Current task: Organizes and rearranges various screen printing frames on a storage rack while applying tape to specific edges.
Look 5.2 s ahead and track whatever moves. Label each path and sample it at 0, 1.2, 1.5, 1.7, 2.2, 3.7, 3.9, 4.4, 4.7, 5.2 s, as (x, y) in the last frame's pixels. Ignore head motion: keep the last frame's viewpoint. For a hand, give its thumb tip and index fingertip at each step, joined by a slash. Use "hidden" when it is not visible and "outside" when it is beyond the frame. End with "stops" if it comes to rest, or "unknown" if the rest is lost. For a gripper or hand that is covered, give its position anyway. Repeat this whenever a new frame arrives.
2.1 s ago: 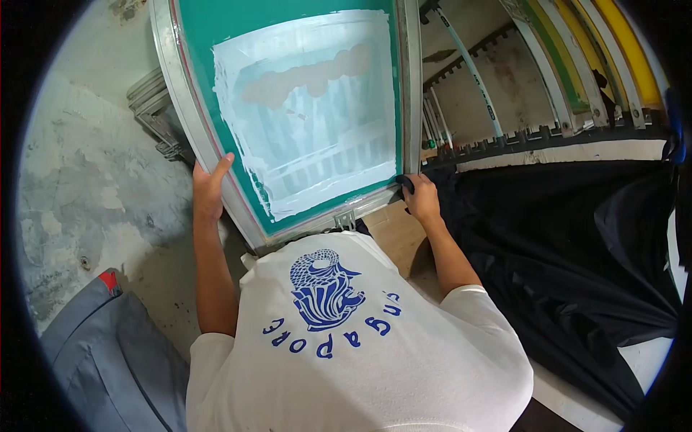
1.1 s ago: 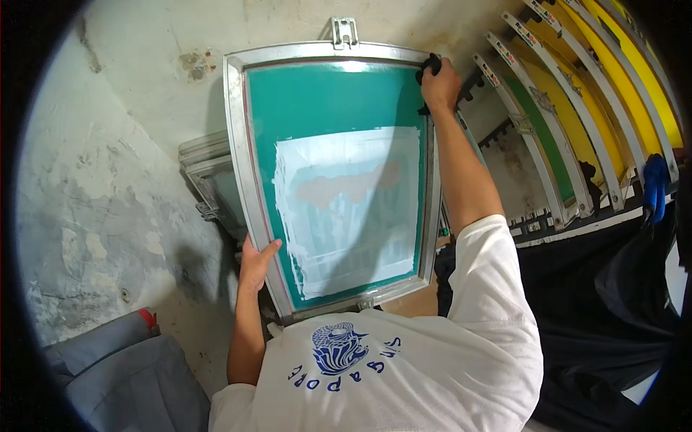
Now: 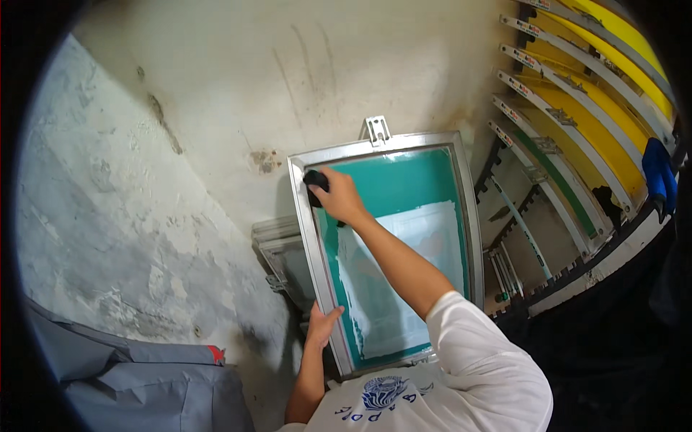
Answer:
green screen printing frame with white patch: (391, 254) (404, 248) (404, 247) (406, 252) (405, 270) (472, 307) (481, 309) (466, 293) (468, 292) (473, 295)
black cloth rag: (316, 184) (585, 188) (597, 191) stops
left hand: (342, 309)/(332, 294) (348, 311)/(335, 291) (349, 311)/(339, 292) (352, 313)/(341, 294) (348, 324)/(339, 306) (396, 348)/(391, 331) (404, 340)/(401, 324) (391, 295)/(391, 283) (395, 280)/(398, 270) (407, 264)/(412, 254)
right hand: (312, 188)/(318, 176) (588, 194)/(606, 182) (541, 254)/(545, 244) (493, 276)/(502, 268) (484, 294)/(491, 294) (531, 337)/(535, 340) (536, 348)/(539, 352) (513, 353)/(515, 358) (509, 355)/(511, 361) (508, 365)/(509, 370)

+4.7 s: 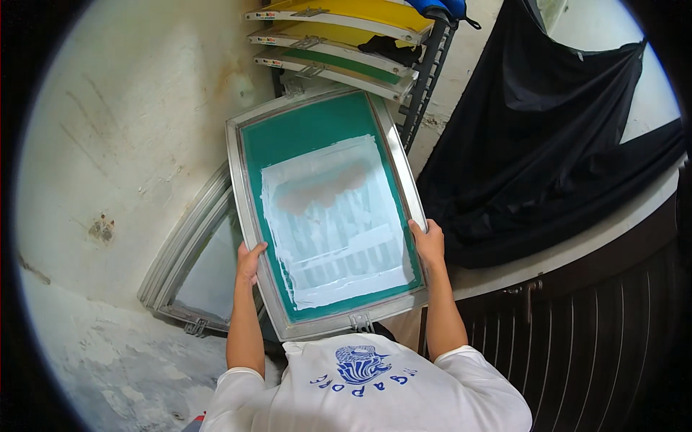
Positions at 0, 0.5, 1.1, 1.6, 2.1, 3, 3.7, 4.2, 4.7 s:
green screen printing frame with white patch: (328, 203) (333, 201) (320, 193) (304, 174) (297, 168) (282, 174) (289, 140) (364, 100) (390, 91)
left hand: (264, 244)/(261, 235) (260, 223)/(260, 213) (246, 197)/(247, 192) (238, 147)/(235, 150) (231, 139)/(223, 143) (233, 275)/(234, 257) (260, 227)/(241, 212) (299, 174)/(279, 166) (353, 116)/(336, 106)
right hand: (411, 221)/(419, 225) (416, 228)/(423, 232) (400, 229)/(400, 225) (386, 214)/(378, 220) (372, 213)/(366, 223) (356, 214)/(347, 222) (445, 142)/(434, 148) (442, 73)/(434, 80) (439, 60)/(436, 64)

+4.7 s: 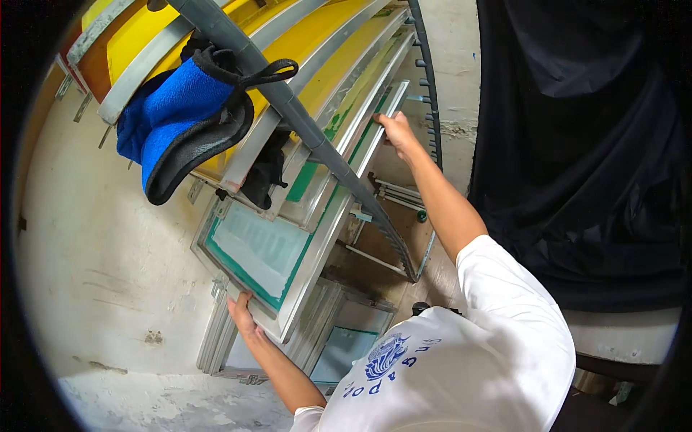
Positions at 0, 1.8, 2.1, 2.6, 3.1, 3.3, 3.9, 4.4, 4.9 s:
green screen printing frame with white patch: (297, 221) (299, 202) stops
left hand: (247, 293)/(236, 278) (300, 284)/(306, 276) (375, 341)/(378, 342) (361, 419)/(362, 419) (339, 420)/(352, 417) outside (305, 385)/(323, 385) (291, 375)/(311, 377) (281, 389)/(298, 390)
right hand: (373, 115)/(378, 116) (472, 309)/(471, 313) (441, 316)/(443, 323) (442, 369)/(443, 374) outside outside outside outside outside

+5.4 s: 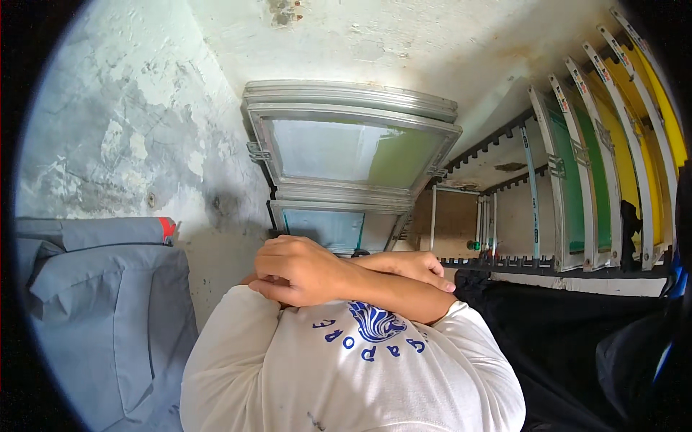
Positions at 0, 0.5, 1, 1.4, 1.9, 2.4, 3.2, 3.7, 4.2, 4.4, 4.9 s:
left hand: (452, 290)/(432, 292) (445, 293)/(431, 296) (442, 301)/(419, 297) (453, 303)/(435, 301) (478, 303)/(462, 303) (494, 299)/(478, 304) (478, 295)/(459, 297) (417, 265)/(401, 257) (274, 311)/(264, 304) (263, 305)/(256, 306) (253, 297)/(248, 300)
right hand: (256, 288)/(272, 281) (247, 284)/(265, 278) (248, 298)/(265, 292) (260, 313)/(277, 305) (301, 333)/(316, 323) (341, 343)/(357, 333) (322, 346)/(336, 335) (276, 288)/(294, 284) (350, 160)/(353, 167) (336, 119)/(341, 113) (332, 136)/(339, 118)

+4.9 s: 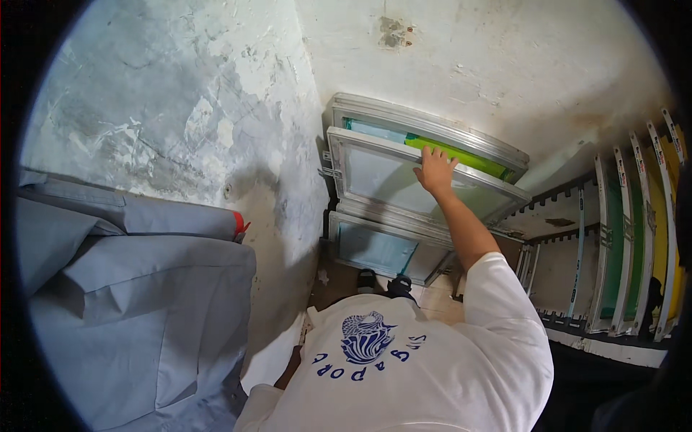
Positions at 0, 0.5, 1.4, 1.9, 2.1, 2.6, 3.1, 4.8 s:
pale translucent screen printing frame: (416, 186) (421, 200) (417, 166) (413, 180) (416, 176) (413, 184) (410, 200) (458, 183)
left hand: (298, 307)/(291, 308) (311, 311)/(305, 312) (306, 308)/(305, 306) (295, 310)/(297, 310) (285, 311)/(287, 311) (276, 314)/(277, 316) (288, 286)/(289, 289) (439, 115)/(446, 96)
right hand: (417, 173)/(426, 157) (443, 203)/(446, 187) (496, 222)/(513, 215) (489, 222)/(498, 219) (484, 220)/(492, 219) (479, 213)/(489, 212) (478, 223)/(490, 219) (646, 313)/(652, 307)

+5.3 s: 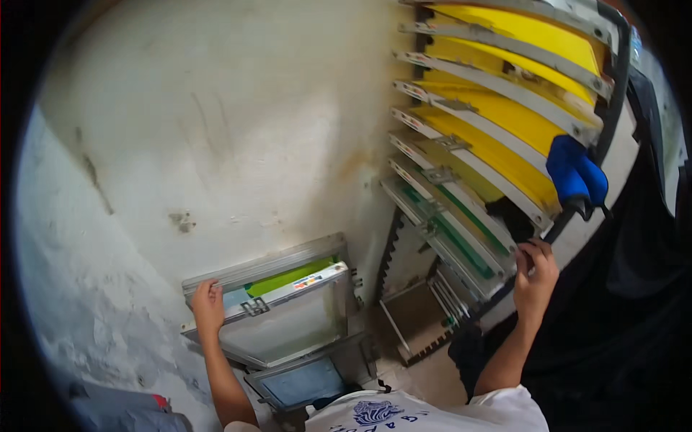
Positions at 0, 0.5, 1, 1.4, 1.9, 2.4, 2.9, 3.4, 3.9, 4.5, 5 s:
black cloth rag: (512, 220) (492, 223) (351, 329) (290, 221) (222, 266) (221, 282) (240, 302) (253, 291) (245, 295) (254, 290) (254, 288)
pale translucent screen printing frame: (283, 322) (278, 305) (266, 317) (267, 323) (285, 340) stops
left hand: (218, 289)/(215, 282) (215, 275)/(214, 270) (206, 287)/(206, 283) (211, 296)/(210, 288) (233, 318)/(222, 304) (245, 304)/(225, 297) (224, 302)/(232, 300) (237, 285)/(227, 279) (232, 287)/(228, 284) (227, 300)/(223, 286) (232, 295)/(232, 292)
right hand: (520, 254)/(523, 246) (473, 279)/(477, 277) (340, 277)/(342, 274) (217, 136)/(216, 130) (180, 199)/(180, 193) (192, 250)/(192, 247) (233, 281)/(244, 287) (244, 277)/(240, 269) (244, 276)/(244, 270) (243, 267)/(243, 270) (246, 262)/(245, 265)

